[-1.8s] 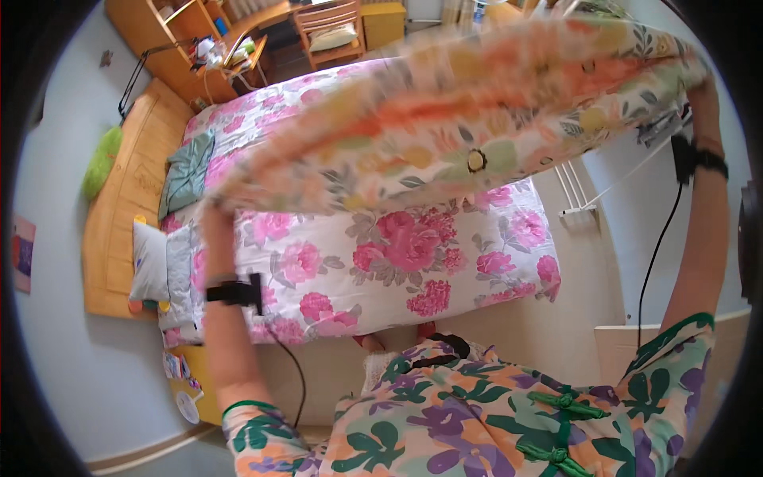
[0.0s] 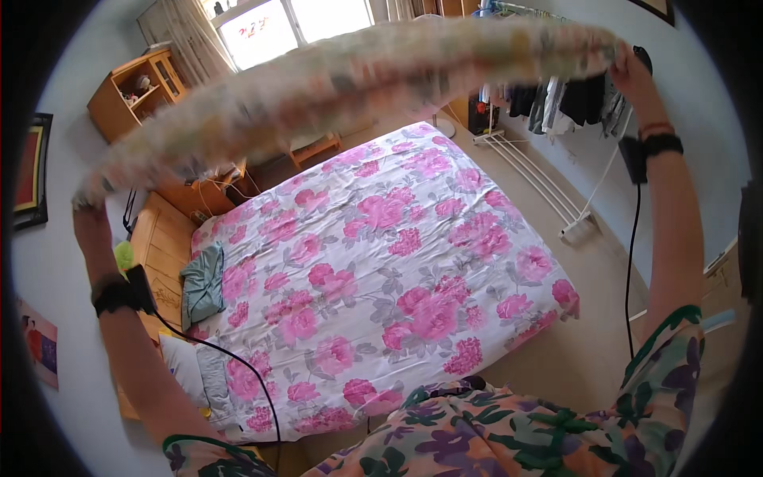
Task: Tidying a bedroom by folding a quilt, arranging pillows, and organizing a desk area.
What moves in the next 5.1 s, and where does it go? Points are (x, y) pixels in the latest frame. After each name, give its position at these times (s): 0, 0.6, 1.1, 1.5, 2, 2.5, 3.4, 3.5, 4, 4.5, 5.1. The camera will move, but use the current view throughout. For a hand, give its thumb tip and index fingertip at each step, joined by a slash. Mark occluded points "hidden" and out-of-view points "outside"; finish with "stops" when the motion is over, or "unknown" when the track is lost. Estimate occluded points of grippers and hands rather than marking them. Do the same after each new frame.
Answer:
floral quilt with pink trim: (352, 86) (411, 275) (422, 275) (422, 291) (419, 277) (428, 259) (421, 240) (418, 239) (428, 233) (429, 255) (426, 295)
left hand: (97, 189)/(93, 186) (286, 382)/(288, 384) (313, 360)/(317, 360) (300, 404)/(305, 405) (358, 329)/(355, 321) (426, 253)/(416, 242) (432, 258)/(423, 249) (429, 261)/(420, 252) (427, 256)/(421, 243) (422, 281)/(419, 269) (355, 408)/(345, 418)
right hand: (621, 41)/(616, 43) (567, 284)/(564, 281) (542, 295)/(542, 296) (569, 335)/(568, 332) (518, 279)/(517, 280) (477, 219)/(481, 219) (418, 207)/(419, 210) (406, 204)/(406, 204) (484, 129)/(485, 124) (518, 300)/(521, 287) (529, 345)/(518, 345)

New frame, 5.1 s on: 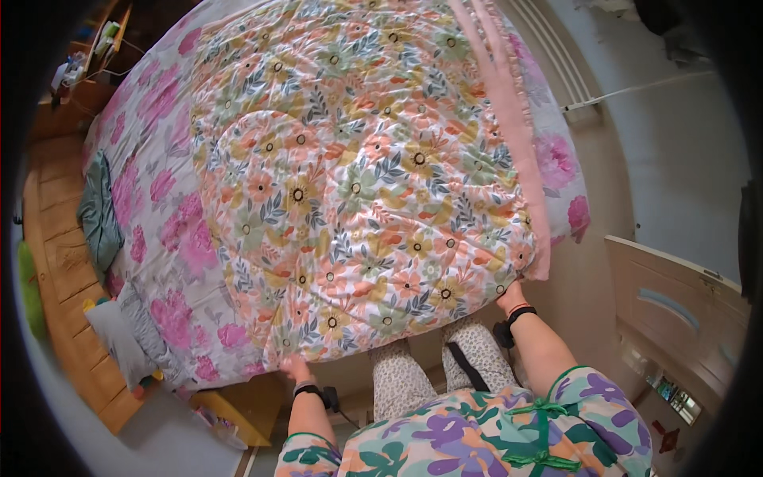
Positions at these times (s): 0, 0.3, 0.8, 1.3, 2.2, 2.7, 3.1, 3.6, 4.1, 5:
floral quilt with pink trim: (364, 179) (356, 187) (351, 194) (332, 195) (331, 243) (328, 127) (346, 132) (346, 132) (342, 144) (394, 110)
left hand: (289, 351)/(282, 359) (270, 354)/(283, 347) (261, 361)/(263, 354) (159, 352)/(165, 329) (76, 399)/(64, 378) (152, 107)/(157, 102) (279, 239)/(262, 222) (254, 197)/(236, 174) (209, 254)/(213, 256) (395, 190)/(395, 165)
right hand: (510, 266)/(495, 263) (519, 265)/(497, 260) (532, 271)/(519, 266) (621, 202)/(606, 184) (733, 218)/(719, 188) (511, 15)/(502, 14) (466, 177)/(473, 158) (377, 123)/(369, 93) (296, 116)/(281, 93) (413, 152)/(420, 126)

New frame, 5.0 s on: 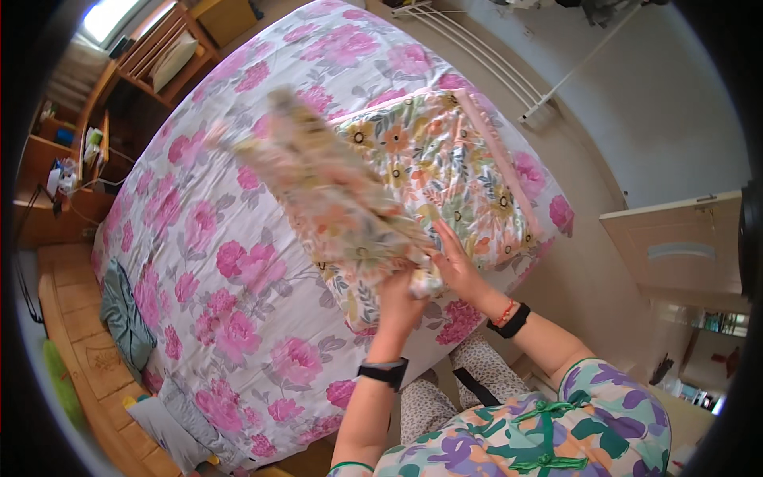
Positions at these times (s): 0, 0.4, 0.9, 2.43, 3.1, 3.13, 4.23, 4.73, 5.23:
floral quilt with pink trim: (399, 197) (415, 193) (405, 192) (460, 151) (467, 183) (467, 183) (287, 384) (291, 376) (262, 396)
left hand: (418, 293)/(414, 272) (392, 293)/(374, 270) (344, 289)/(334, 288) (511, 263)/(523, 238) (464, 239)/(447, 239) (464, 240)/(450, 239) (235, 440)/(234, 429) (305, 445)/(290, 456) (271, 465)/(268, 458)
right hand: (427, 262)/(429, 232) (406, 249)/(409, 216) (391, 251)/(392, 227) (543, 200)/(557, 180) (527, 183)/(521, 181) (530, 187)/(522, 189) (320, 423)/(313, 415) (307, 374)/(315, 355) (209, 347)/(209, 327)

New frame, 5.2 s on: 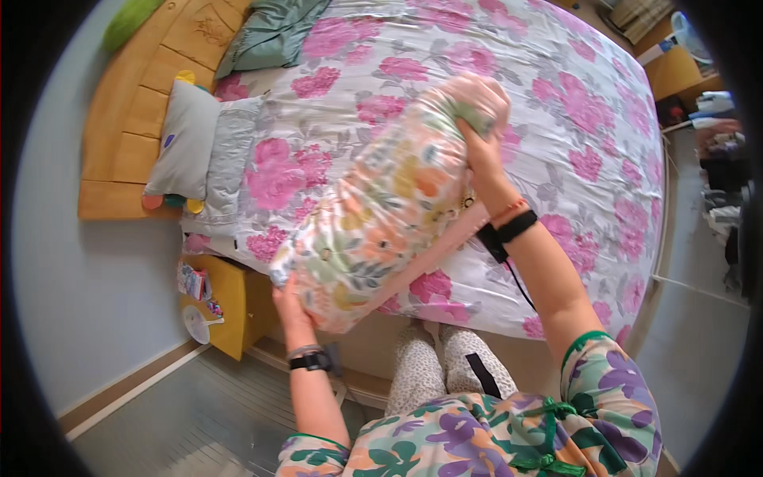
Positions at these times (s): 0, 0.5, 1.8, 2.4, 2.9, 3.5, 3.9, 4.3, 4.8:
floral quilt with pink trim: (391, 209) (409, 222) (388, 122) (396, 100) stops
dinosaur pillow with colorful tabs: (184, 143) (184, 143) (184, 143) (184, 137) (219, 139) (295, 187) stops
light grey quilted pillow: (231, 167) (231, 167) (231, 167) (231, 167) (231, 167) (231, 167) (231, 162) (226, 162) (187, 155)
left hand: (294, 273)/(291, 264) (352, 292)/(333, 293) (331, 216)/(335, 213) (179, 175)/(179, 179) (225, 193)/(221, 181) (235, 228)/(218, 216) (220, 219)/(223, 231) (220, 222)/(223, 229) (197, 225)/(206, 223)
right hand: (463, 125)/(469, 117) (495, 213)/(483, 213) (407, 141)/(432, 110) (392, 171)/(411, 139) (386, 171)/(404, 144) (353, 164)/(365, 139) (238, 159)/(249, 155) (253, 112)/(277, 119) (173, 148)/(180, 137)

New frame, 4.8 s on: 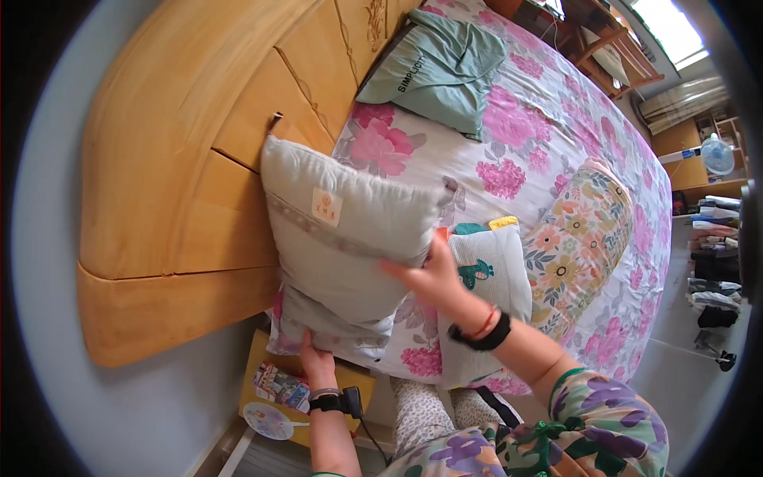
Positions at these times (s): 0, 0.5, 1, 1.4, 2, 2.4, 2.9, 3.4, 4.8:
floral quilt with pink trim: (578, 244) (578, 244) (578, 244) (578, 244) (578, 244) (578, 244) (578, 244) (570, 247) (498, 242)
dinosaur pillow with colorful tabs: (489, 298) (489, 298) (477, 307) (493, 299) (463, 272) (439, 224) (393, 206) stops
light grey quilted pillow: (346, 244) (360, 222) (374, 224) (374, 224) (374, 224) (374, 224) hidden hidden hidden
left hand: (305, 329)/(310, 321) (327, 314)/(321, 314) (441, 313)/(435, 305) (422, 279)/(419, 276) (412, 318)/(394, 316) (332, 318)/(319, 308) (402, 229)/(386, 186) (392, 227)/(375, 183) (459, 275)/(453, 261)
right hand: (389, 258)/(396, 234) (500, 214)/(508, 204) (493, 272)/(490, 261) (535, 276)/(533, 260) (508, 222)/(507, 227) (518, 178)/(514, 161) (472, 245)/(479, 231) (569, 269)/(587, 259) (528, 297)/(514, 285)

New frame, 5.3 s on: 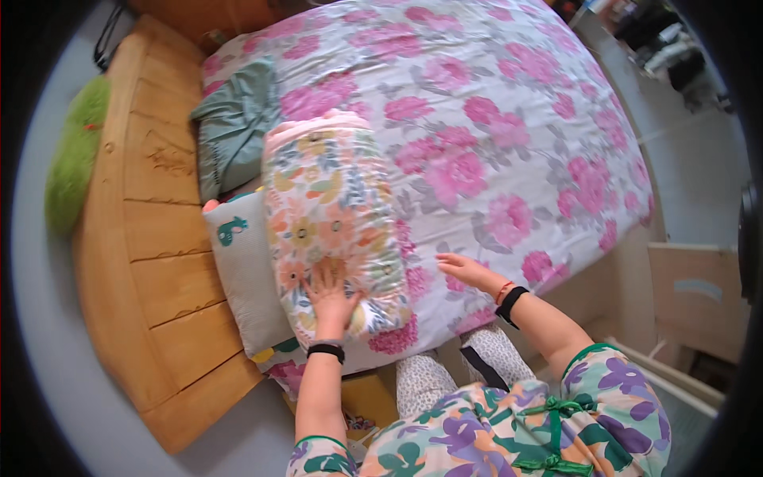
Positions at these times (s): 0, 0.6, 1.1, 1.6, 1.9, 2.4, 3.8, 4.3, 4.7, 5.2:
left hand: (361, 293)/(341, 261) (456, 349)/(450, 327) unknown
right hand: (441, 268)/(438, 260) (550, 359)/(546, 359) (569, 380)/(565, 379) (579, 381)/(575, 383) (606, 365)/(600, 365) (634, 330)/(629, 332) (668, 152)/(667, 154) (638, 78)/(632, 78) (617, 42)/(611, 43) (585, 1)/(581, 2)

